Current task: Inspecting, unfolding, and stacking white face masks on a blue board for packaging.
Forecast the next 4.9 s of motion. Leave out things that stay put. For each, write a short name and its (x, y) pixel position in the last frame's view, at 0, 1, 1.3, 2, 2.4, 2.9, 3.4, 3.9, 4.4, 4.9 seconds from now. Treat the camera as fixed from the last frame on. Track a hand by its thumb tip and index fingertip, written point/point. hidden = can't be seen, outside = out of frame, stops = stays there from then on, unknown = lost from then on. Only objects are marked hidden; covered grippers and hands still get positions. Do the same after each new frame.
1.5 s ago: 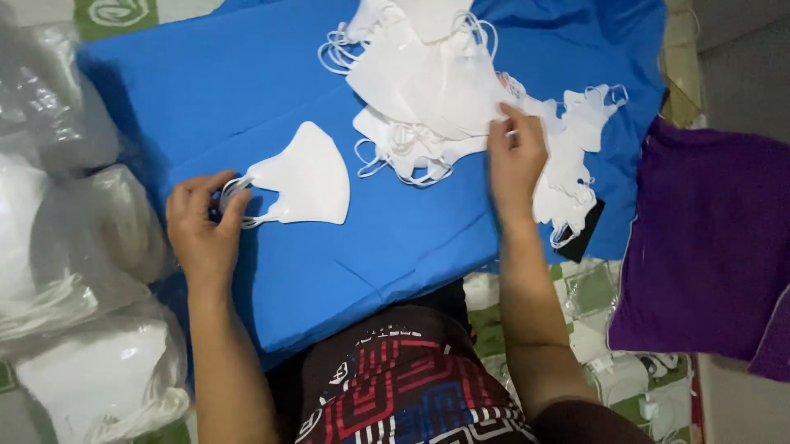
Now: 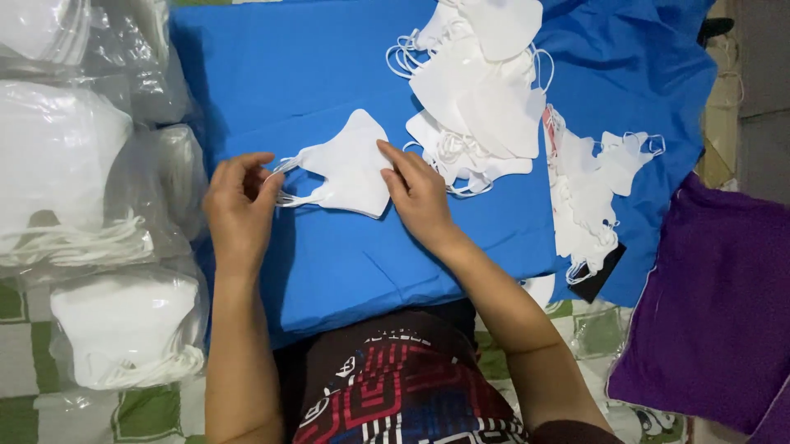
white face mask: (506, 117) (506, 117) (506, 117) (511, 120) (566, 128) (407, 241) (361, 172) (353, 167) (371, 161) (371, 161)
white face mask: hidden hidden hidden hidden (496, 116) (496, 116) (496, 116) (496, 116) (496, 116) (548, 135)
left hand: (283, 180)/(270, 158) (294, 179)/(281, 163) (292, 178)/(283, 163) (292, 179)/(285, 166) (294, 179)/(285, 162) (389, 237)/(379, 222) (294, 185)/(280, 169) (290, 181)/(279, 172) (305, 177)/(279, 156) (324, 184)/(295, 153)
right hand: (385, 167)/(380, 139) (516, 151)/(543, 143) (517, 152)/(539, 139) (508, 159)/(533, 154) (578, 156)/(613, 141) (461, 226)/(437, 231) (388, 168)/(390, 134) (377, 165)/(374, 141) (501, 164)/(527, 136) (544, 145)/(535, 141)

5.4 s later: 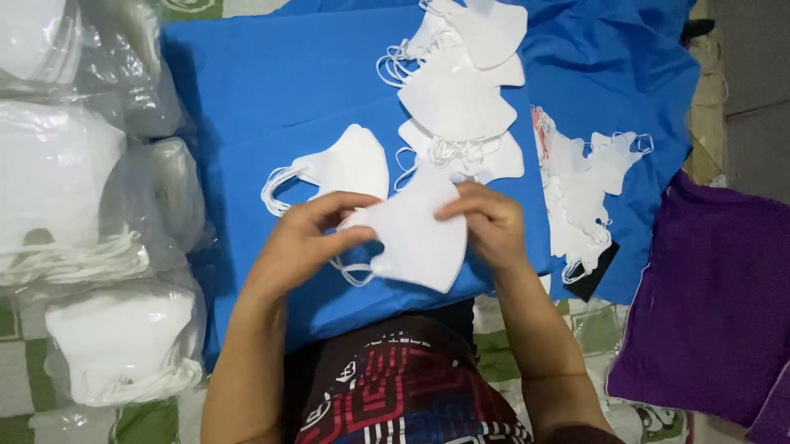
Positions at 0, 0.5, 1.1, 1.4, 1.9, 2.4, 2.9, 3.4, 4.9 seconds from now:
white face mask: (417, 232) (340, 179) (344, 176) (344, 176) (344, 176) (344, 176) hidden hidden hidden
white face mask: (454, 99) (454, 99) (454, 99) (458, 94) (477, 112) (399, 214) (353, 189) (341, 178) (362, 176)
white face mask: hidden hidden hidden hidden hidden (460, 104) (460, 104) (460, 104) (444, 190)
left hand: (375, 244)/(373, 203) (280, 185)/(269, 164) (293, 187)/(273, 167) (300, 184)/(273, 162) (292, 179)/(270, 160) (369, 244)/(364, 187) (300, 193)/(296, 179) (283, 181)/(277, 162) (388, 218)/(350, 130)
right hand: (456, 211)/(444, 213) (372, 171)/(365, 145) (442, 150)/(440, 131) (428, 140)/(443, 119) (515, 126)/(494, 123) (453, 202)/(447, 209) (400, 197)/(393, 170) (377, 189)/(370, 165) (487, 207)/(481, 203)

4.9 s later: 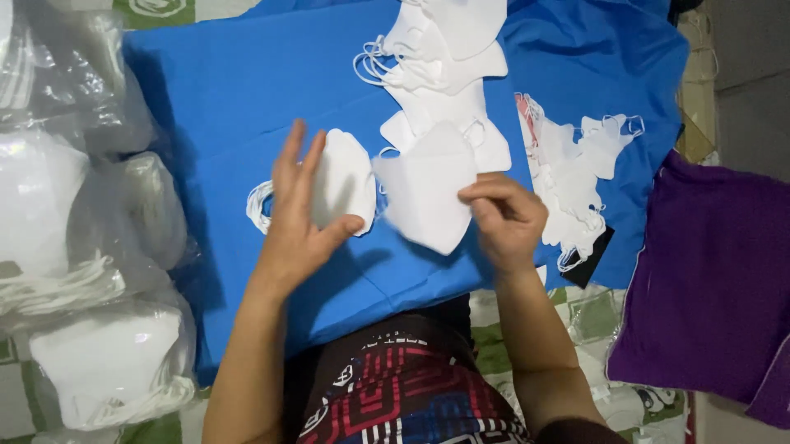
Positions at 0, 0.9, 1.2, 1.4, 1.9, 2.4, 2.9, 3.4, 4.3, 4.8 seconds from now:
white face mask: (428, 187) (325, 182) (329, 184) (334, 185) (334, 185) (334, 185) (334, 185) hidden hidden hidden
white face mask: (470, 23) (470, 23) (470, 23) (470, 23) (468, 21) (501, 35) (352, 172) (316, 176) (320, 170) (320, 170)
white face mask: hidden hidden hidden hidden hidden hidden (455, 35) (455, 35) (461, 43) (500, 61)
left hand: (371, 222)/(326, 132) (263, 202)/(254, 186) (268, 200)/(257, 188) (274, 199)/(248, 176) (274, 196)/(251, 176) (274, 200)/(249, 169) (285, 203)/(276, 182) (272, 199)/(258, 175) (281, 195)/(256, 171) (277, 194)/(241, 166)
right hand: (474, 203)/(467, 198) (359, 183)/(343, 164) (362, 187)/(349, 166) (415, 153)/(413, 138) (482, 35)/(511, 24) (529, 55)/(539, 47) (398, 168)/(403, 133) (357, 173)/(344, 151) (491, 75)/(510, 57) (532, 93)/(559, 58)

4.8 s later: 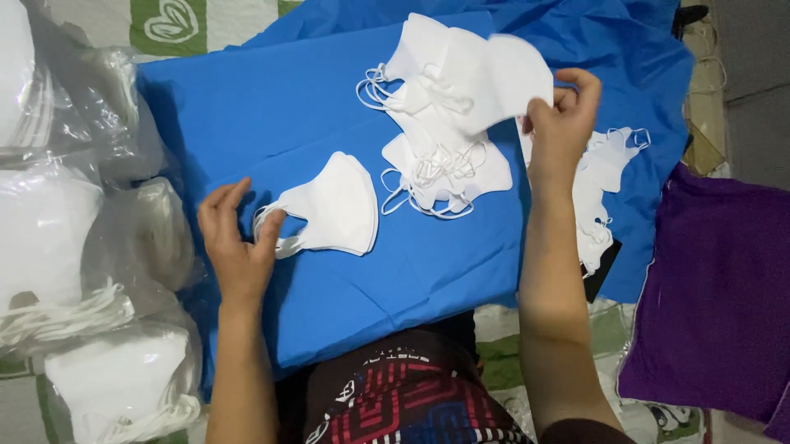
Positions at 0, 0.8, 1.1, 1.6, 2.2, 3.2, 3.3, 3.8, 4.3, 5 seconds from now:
white face mask: (501, 81) (356, 209) (333, 211) (326, 201) (322, 197) (322, 197) (322, 197) hidden hidden hidden
white face mask: hidden (471, 63) (471, 63) (471, 63) (471, 63) (375, 220) (362, 220) (340, 207) (322, 202) (316, 199)
left hand: (284, 211)/(249, 184) (314, 241)/(310, 213) (275, 217)/(269, 196) (267, 209)/(267, 193) (272, 206)/(252, 189) (362, 243)/(362, 237) (355, 246)/(354, 238) (274, 216)/(270, 199) (266, 213)/(268, 196) (274, 203)/(254, 184)
right hand: (534, 108)/(560, 75) (398, 215)/(399, 190) (383, 222)/(369, 187) (358, 220)/(360, 180) (508, 81)/(527, 61) (414, 232)/(419, 172) (408, 229)/(405, 224) (392, 218)/(389, 178) (365, 215)/(359, 180) (479, 84)/(480, 68)

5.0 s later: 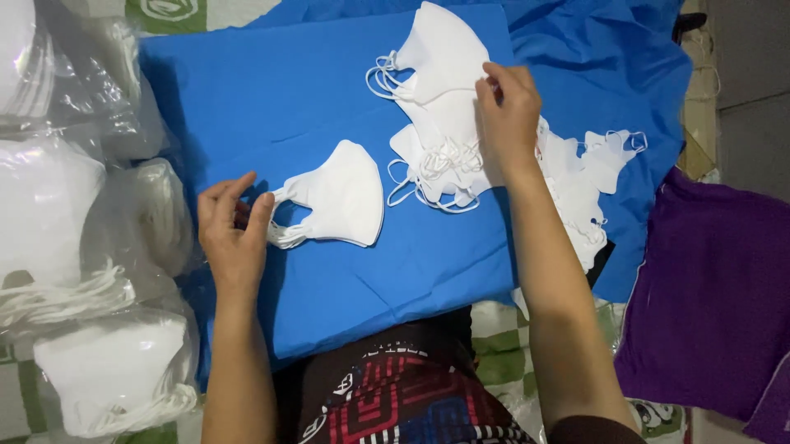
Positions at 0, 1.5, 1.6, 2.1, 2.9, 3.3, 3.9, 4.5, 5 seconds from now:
white face mask: (447, 52) (367, 204) (362, 202) (329, 198) stops
white face mask: hidden (441, 46) (441, 46) (441, 46) (441, 46) (441, 46) (443, 44) (431, 251) (350, 236)
left hand: (274, 197)/(254, 177) (325, 238)/(324, 223) (295, 230)/(292, 208) (275, 208)/(271, 192) (283, 208)/(256, 178) (275, 204)/(255, 181) (280, 206)/(259, 184) (353, 238)/(349, 164) (316, 237)/(301, 224)
right hand: (481, 85)/(483, 69) (413, 209)/(409, 205) (408, 210)/(411, 183) (379, 206)/(359, 181) (468, 119)/(464, 100) (470, 56)/(484, 46) (477, 60)/(481, 58) (455, 239)/(460, 238) (386, 217)/(380, 188)

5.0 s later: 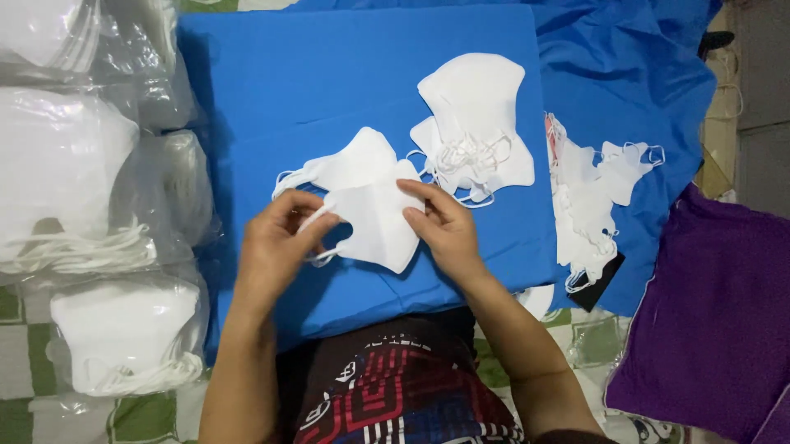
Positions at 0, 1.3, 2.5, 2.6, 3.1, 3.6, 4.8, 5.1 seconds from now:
white face mask: (378, 220) (351, 160) (351, 160) (351, 160) (351, 160) hidden hidden hidden
white face mask: (473, 94) (473, 94) (454, 188) (427, 192) (379, 197) (358, 181) (344, 194) (343, 205)
left hand: (337, 224)/(324, 210) (307, 189)/(281, 166) (411, 230)/(363, 142) (413, 223)/(408, 201) (314, 216)/(313, 197) (297, 191)/(290, 169) (290, 198)/(285, 179) (285, 215)/(280, 195)
right hand: (406, 211)/(403, 182) (495, 121)/(504, 104) (528, 186)/(552, 158) (484, 204)/(507, 166) (414, 194)/(407, 169) (389, 177)/(379, 153) (382, 191)/(373, 165) (383, 197)/(374, 174)

